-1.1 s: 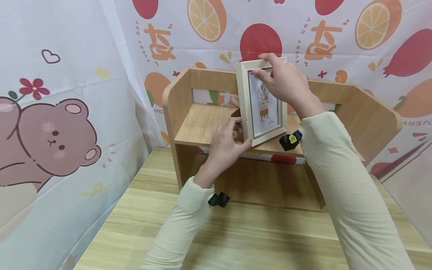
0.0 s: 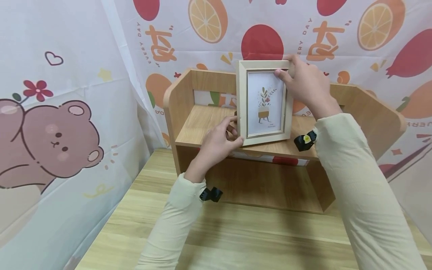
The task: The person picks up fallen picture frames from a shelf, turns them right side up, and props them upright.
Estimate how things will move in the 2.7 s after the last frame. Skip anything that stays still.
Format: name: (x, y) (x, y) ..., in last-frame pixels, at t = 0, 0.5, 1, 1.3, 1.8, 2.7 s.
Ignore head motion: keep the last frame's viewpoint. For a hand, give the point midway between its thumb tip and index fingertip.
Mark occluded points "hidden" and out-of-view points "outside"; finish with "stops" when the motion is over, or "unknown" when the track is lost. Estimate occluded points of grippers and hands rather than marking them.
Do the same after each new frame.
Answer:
right hand: (272, 62) (277, 62) (281, 64) (284, 65) stops

